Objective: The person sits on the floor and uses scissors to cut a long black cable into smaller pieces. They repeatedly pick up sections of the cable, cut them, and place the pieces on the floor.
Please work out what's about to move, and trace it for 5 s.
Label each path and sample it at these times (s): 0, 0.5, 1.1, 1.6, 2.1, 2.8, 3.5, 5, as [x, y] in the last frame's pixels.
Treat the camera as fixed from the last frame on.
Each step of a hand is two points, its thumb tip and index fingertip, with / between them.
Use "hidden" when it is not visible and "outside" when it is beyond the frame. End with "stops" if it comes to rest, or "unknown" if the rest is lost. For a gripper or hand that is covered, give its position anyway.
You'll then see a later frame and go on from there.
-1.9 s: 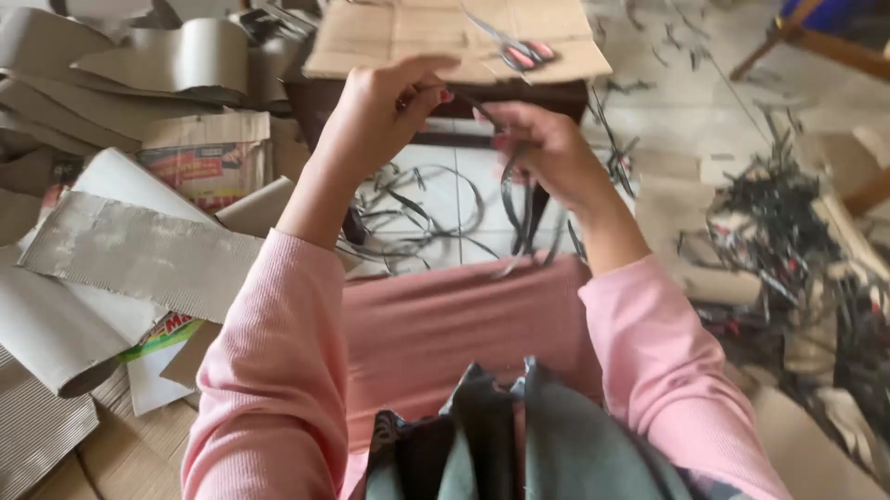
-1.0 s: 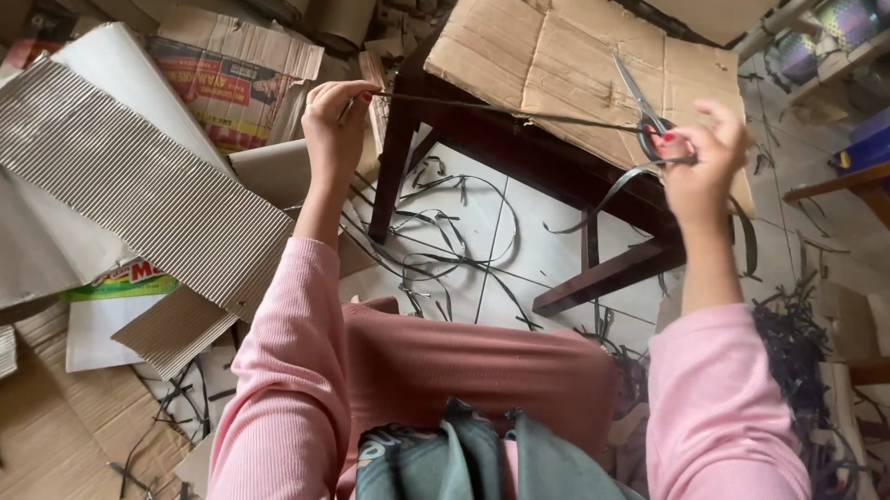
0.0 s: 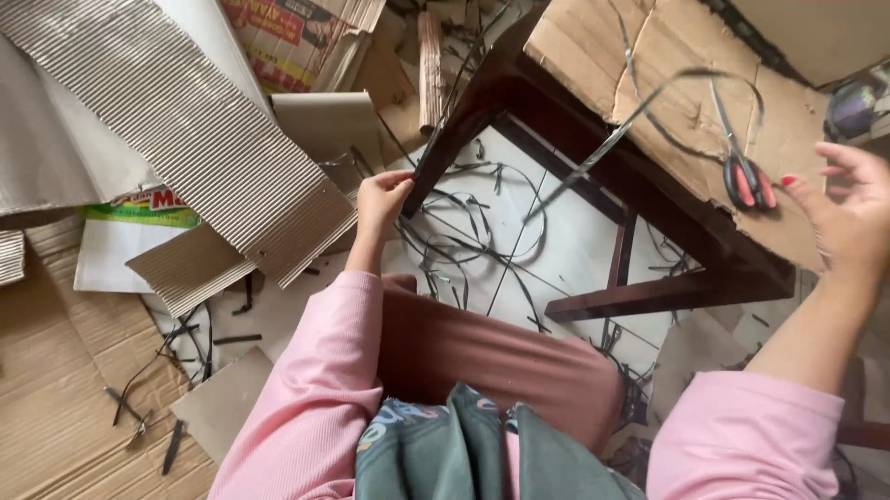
long black plastic strap: [630, 56] [620, 72] [615, 60] [621, 82] [616, 112] [623, 103] [583, 94] [631, 79]
left hand: [410, 183]/[414, 174] [370, 154]/[365, 145] [314, 137]/[305, 131] [360, 140]/[353, 136] [380, 137]/[376, 132] [396, 145]/[392, 139] [502, 265]/[497, 265] [494, 260]/[493, 265]
right hand: [785, 177]/[822, 146] [591, 240]/[592, 238] [504, 322]/[501, 322] [483, 347]/[477, 346] [485, 341]/[478, 339] [447, 181]/[458, 168] [499, 316]/[500, 311] [744, 293]/[742, 289]

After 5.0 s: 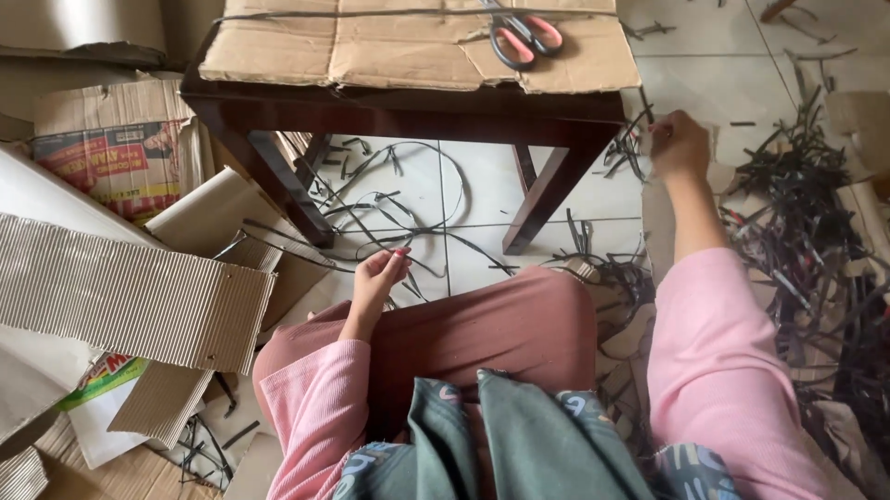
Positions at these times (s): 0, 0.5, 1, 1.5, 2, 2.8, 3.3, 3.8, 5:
long black plastic strap: [403, 12] [613, 156] [632, 133] [644, 122] [609, 131] [604, 161] [609, 159] [645, 124] [623, 138]
left hand: [401, 249]/[407, 252] [444, 226]/[447, 223] [469, 191]/[475, 190] [505, 192]/[511, 191] [458, 195]/[488, 195] [422, 178]/[428, 171] [467, 177]/[469, 177] [479, 199]/[473, 205] [433, 170]/[424, 171]
right hand: [659, 129]/[657, 126] [609, 183]/[616, 174] [633, 174]/[633, 166] [627, 138]/[625, 141] [606, 164]/[593, 164] [596, 183]/[585, 182] [600, 191]/[587, 190] [639, 166]/[624, 160] [625, 180]/[615, 177]

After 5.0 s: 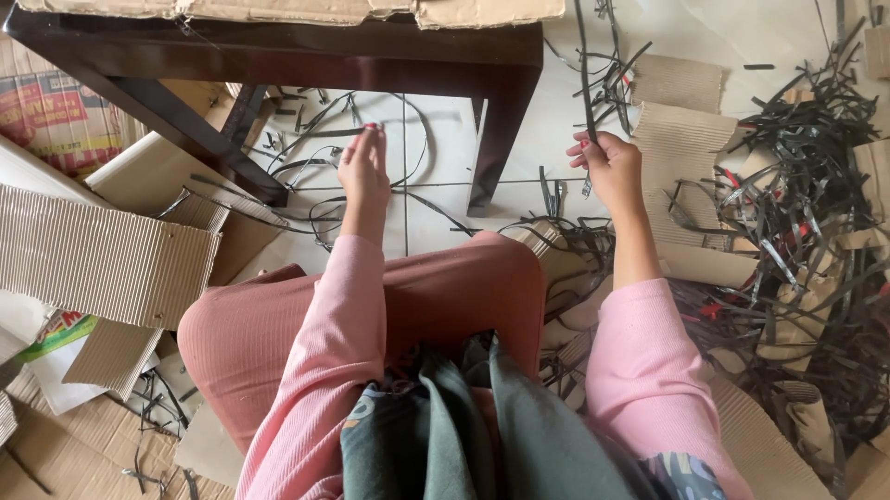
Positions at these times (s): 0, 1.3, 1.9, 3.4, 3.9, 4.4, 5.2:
long black plastic strap: [585, 90] outside outside outside outside outside outside
left hand: [372, 126]/[366, 127] [400, 142]/[389, 142] [393, 133]/[383, 134] outside outside outside outside
right hand: [586, 141]/[574, 138] [578, 123]/[559, 123] [491, 125]/[489, 123] outside outside outside outside

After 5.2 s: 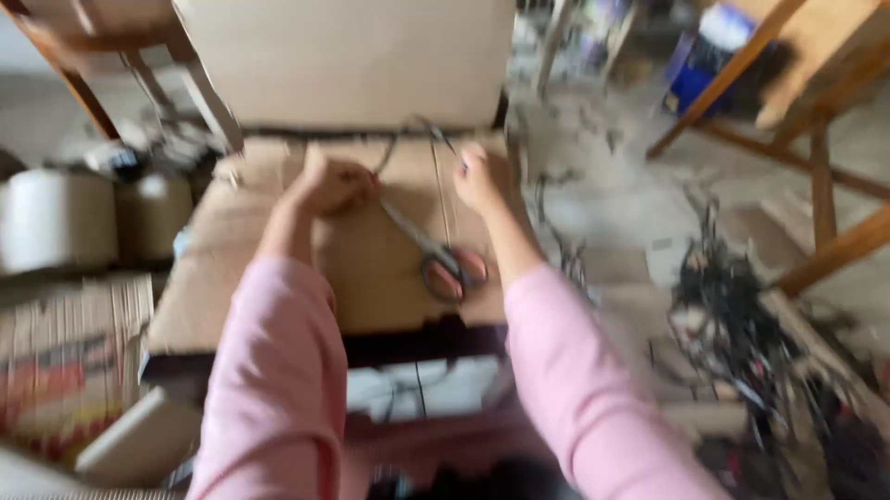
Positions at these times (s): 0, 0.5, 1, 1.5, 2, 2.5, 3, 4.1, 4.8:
long black plastic strap: [403, 131] [403, 102] [428, 61] [427, 37] [354, 164] [343, 163] [350, 159] [350, 144] [388, 124]
left hand: [370, 178]/[378, 178] [387, 134]/[376, 134] [414, 96]/[414, 95] [428, 93]/[423, 90] [445, 102]/[448, 109] [463, 108]/[447, 117] [457, 87]/[455, 100] [290, 165]/[300, 159] [290, 134]/[295, 133]
right hand: [464, 157]/[467, 158] [508, 151]/[515, 154] [467, 108]/[467, 109] [442, 85]/[449, 98] [435, 97]/[438, 94] [430, 86]/[421, 92] [476, 106]/[473, 111] [464, 120]/[455, 113] [484, 109]/[486, 98]

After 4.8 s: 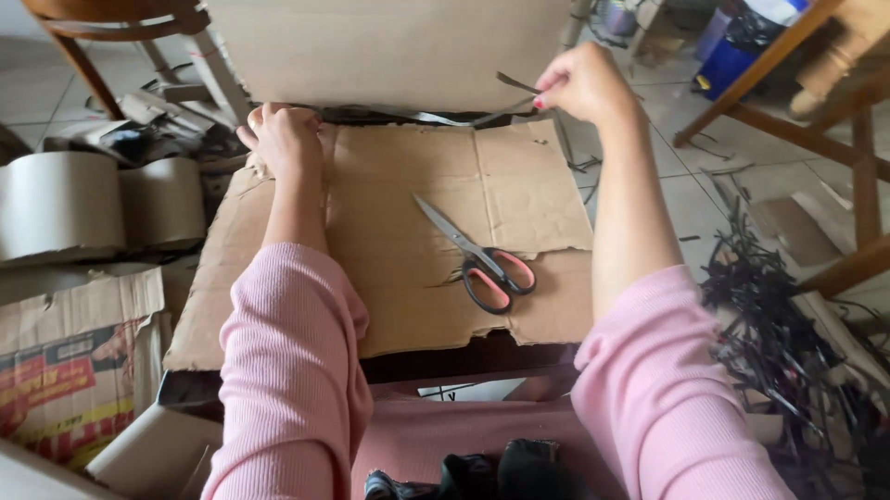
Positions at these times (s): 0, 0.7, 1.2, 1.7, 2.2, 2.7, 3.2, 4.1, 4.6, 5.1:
long black plastic strap: [424, 118] [434, 125] [408, 117] [414, 127] [399, 139] [409, 147] [400, 148] [412, 148] stops
left hand: [314, 127]/[319, 127] [529, 81]/[552, 78] [506, 85]/[518, 80] [527, 88]/[540, 72] [485, 93]/[488, 111] [483, 91]/[495, 107] [481, 96]/[487, 119] [516, 133]/[515, 126] [507, 139]/[507, 137] [516, 147]/[510, 158]
right hand: [536, 104]/[538, 91] [549, 73]/[553, 65] [533, 89]/[535, 107] [540, 79]/[541, 89] [548, 137]/[558, 144] [548, 74]/[550, 104] [521, 115]/[526, 126] [525, 115]/[525, 114] [521, 117]/[534, 109] [521, 78]/[534, 55]

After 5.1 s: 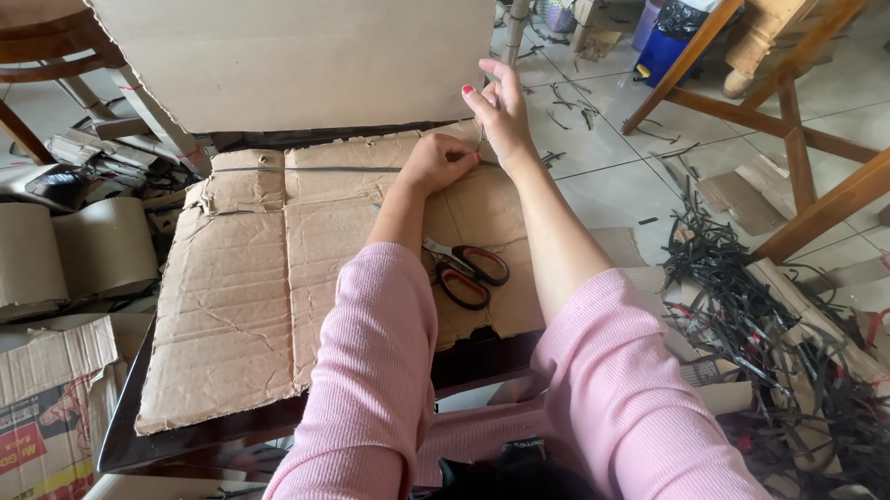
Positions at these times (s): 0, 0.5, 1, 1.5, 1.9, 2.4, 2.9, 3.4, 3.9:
left hand: [473, 157]/[468, 169] [476, 154]/[471, 162] [467, 149]/[471, 147] [463, 146]/[456, 130] [463, 153]/[468, 144] [459, 153]/[460, 150] [458, 159]/[452, 155] [442, 158]/[436, 157] [450, 156]/[451, 145]
right hand: [467, 89]/[478, 65] [483, 150]/[479, 146] [475, 168]/[472, 157] [468, 158]/[469, 150] [475, 151]/[472, 147] [472, 150]/[471, 148] [496, 132]/[488, 158] [505, 140]/[498, 161] [504, 115]/[497, 140]

